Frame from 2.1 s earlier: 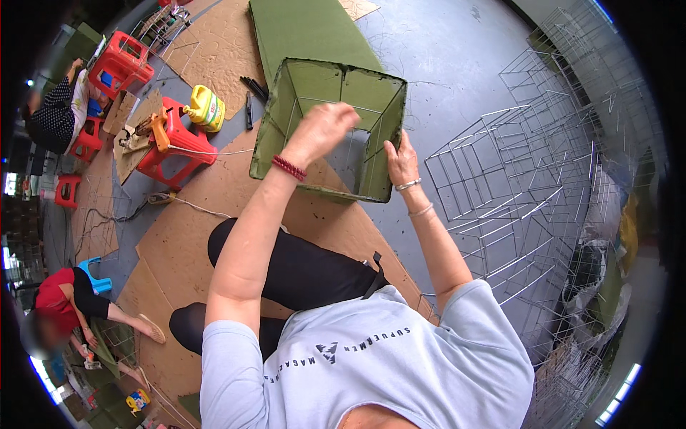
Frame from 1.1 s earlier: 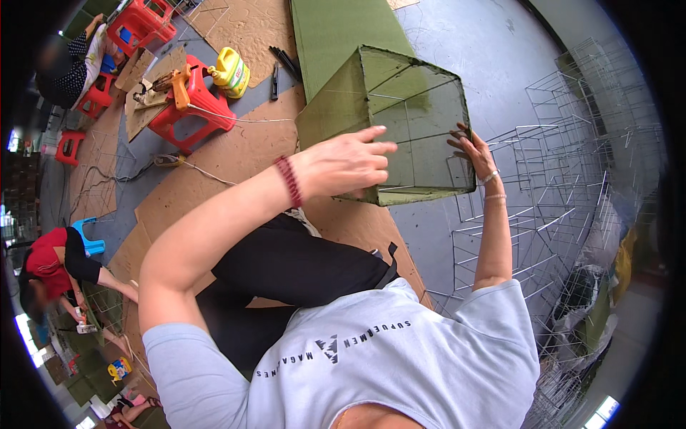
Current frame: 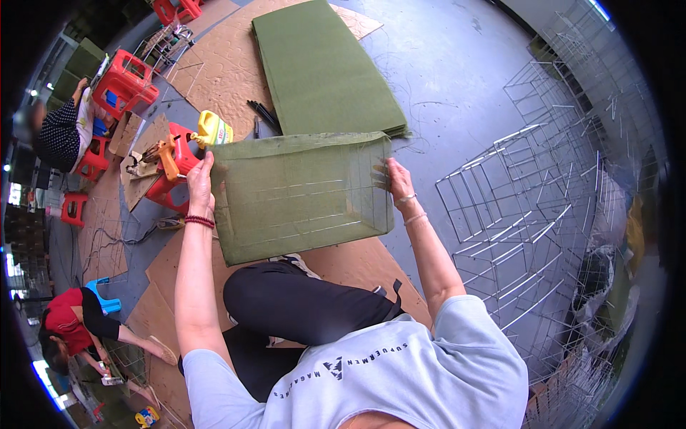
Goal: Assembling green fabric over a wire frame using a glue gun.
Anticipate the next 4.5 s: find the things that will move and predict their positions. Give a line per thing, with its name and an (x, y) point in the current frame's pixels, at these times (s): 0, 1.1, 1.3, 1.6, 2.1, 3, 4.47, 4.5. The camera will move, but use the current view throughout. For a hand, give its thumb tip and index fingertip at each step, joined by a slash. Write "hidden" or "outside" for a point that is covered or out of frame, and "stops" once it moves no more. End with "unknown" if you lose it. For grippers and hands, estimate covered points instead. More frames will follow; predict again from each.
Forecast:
green fabric-covered wire frame: (301, 196) (305, 178) (317, 167) (306, 144) (193, 182) (169, 340) (187, 338) (184, 335)
orange glue gun: (165, 159) (165, 159) (165, 159) (165, 159) (165, 159) (165, 159) (162, 141) (164, 135)
left hand: (209, 155)/(219, 156) (212, 204)/(224, 204) (228, 217)/(236, 218) (260, 243)/(262, 241) (216, 285)/(215, 276) (208, 364)/(194, 362) (244, 357)/(242, 362) (243, 356)/(240, 361)
right hand: (392, 162)/(380, 164) (373, 135)/(373, 142) (342, 142)/(361, 153) (270, 189)/(299, 187) (184, 228)/(209, 223) (218, 350)/(214, 343) (157, 156)/(156, 155) (157, 157)/(157, 155)

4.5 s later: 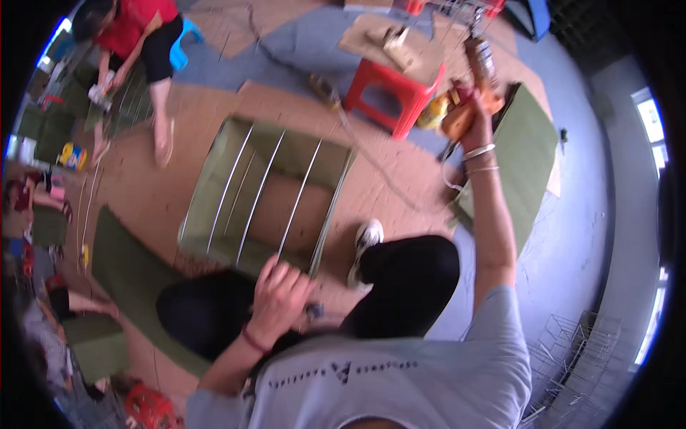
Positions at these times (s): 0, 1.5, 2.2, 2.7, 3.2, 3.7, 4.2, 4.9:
green fabric-covered wire frame: (268, 195) (263, 228) stops
orange glue gun: (479, 86) (348, 280) (339, 281) (351, 276) (355, 271) (365, 259) (377, 249) (387, 232)
left hand: (309, 287)/(301, 289) (280, 313)/(279, 312) stops
right hand: (466, 88)/(457, 80) (370, 307)/(367, 285) (361, 312)/(358, 287) (369, 308)/(373, 280) (374, 302)/(380, 278) (382, 290)/(392, 269) (396, 279)/(401, 257) (406, 258)/(411, 240)

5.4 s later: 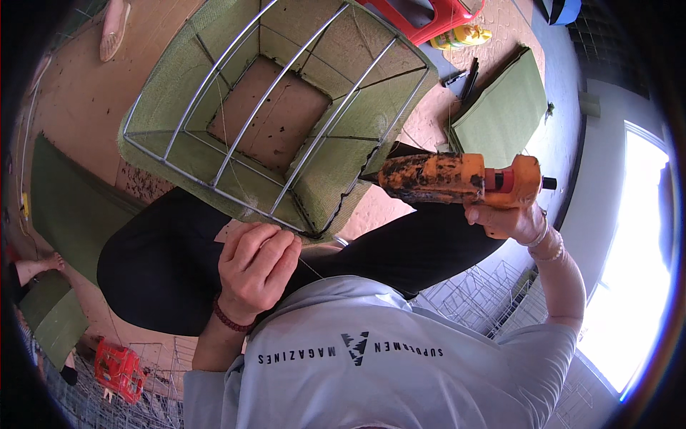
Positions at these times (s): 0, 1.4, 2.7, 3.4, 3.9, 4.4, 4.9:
green fabric-covered wire frame: (278, 118) (273, 115) (266, 115) (265, 115) (267, 115) (270, 116) (286, 91)
orange glue gun: (461, 180) (402, 220) (373, 199) (387, 211) (371, 208) (379, 205) (536, 83)
left hand: (293, 247)/(293, 242) (266, 239)/(266, 233) (266, 239)/(265, 230) (265, 240)/(264, 230) (265, 236)/(263, 231) (261, 236)/(258, 231) (269, 231)/(268, 226)
right hand: (465, 218)/(463, 192) (413, 266)/(405, 223) (393, 241)/(397, 211) (403, 251)/(398, 215) (389, 250)/(384, 212) (392, 247)/(388, 210) (542, 97)/(505, 93)

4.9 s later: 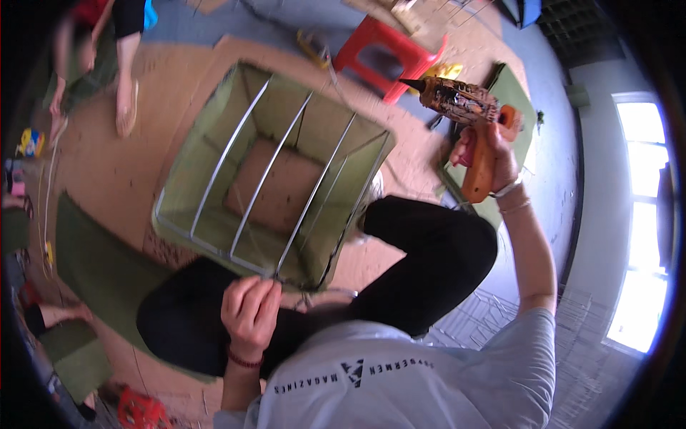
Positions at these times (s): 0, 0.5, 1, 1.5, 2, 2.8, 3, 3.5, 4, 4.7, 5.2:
green fabric-covered wire frame: (273, 180) (273, 176) (275, 184) (268, 194) (268, 192) (267, 186) (264, 185) (268, 180) (266, 178) (265, 193) (269, 191)
orange glue gun: (474, 118) (429, 45) (412, 34) (430, 35) stops
left hand: (276, 291)/(274, 287) (268, 303)/(261, 296) (258, 300)/(251, 295) (281, 311)/(277, 308) (303, 290)/(301, 288) (312, 280)/(309, 276) (311, 275)/(310, 276) (316, 275)/(310, 274) (317, 265)/(311, 270) (304, 249)/(299, 246) (281, 281)/(287, 268)
right hand: (494, 124)/(462, 131) (445, 43)/(432, 42) (413, 32)/(420, 30) (390, 198)/(384, 188) (330, 283)/(325, 275) (318, 268)/(315, 264) (358, 268)/(350, 259) (324, 265)/(314, 256) (317, 228)/(309, 217) (318, 244)/(312, 227) (306, 275)/(301, 269)

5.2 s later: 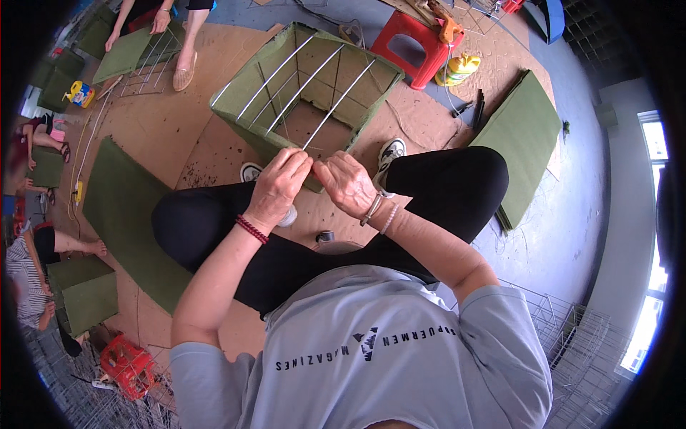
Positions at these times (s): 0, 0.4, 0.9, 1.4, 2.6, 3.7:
green fabric-covered wire frame: (305, 102) (308, 97) (307, 98) (304, 102) (332, 95) (343, 86)
left hand: (301, 175)/(309, 160) (304, 167)/(303, 167) (329, 184)/(329, 174) (329, 156)/(322, 159) (339, 139)/(343, 130) (304, 138)/(303, 119)
right hand: (324, 179)/(321, 168) (319, 177)/(325, 173) (347, 161)/(354, 141) (339, 140)/(338, 128) (381, 160)/(379, 142) (393, 137)/(400, 133)

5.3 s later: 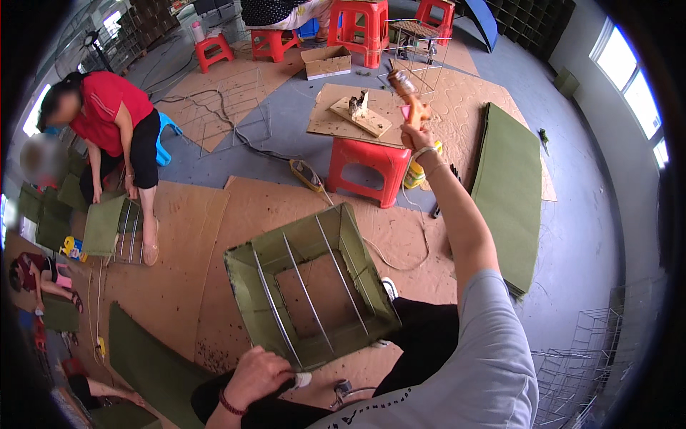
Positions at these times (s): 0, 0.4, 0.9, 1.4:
green fabric-covered wire frame: (311, 287) (315, 304) (301, 316) (327, 302)
orange glue gun: (411, 102) (490, 147) (342, 343) (451, 281)
left hand: (292, 377)/(286, 375) (313, 385)/(306, 376) (286, 390)/(281, 388) (268, 270)/(267, 266)
right hand: (401, 125)/(404, 128) (480, 170)/(471, 145) (377, 356)/(350, 320) (447, 301)/(429, 277)

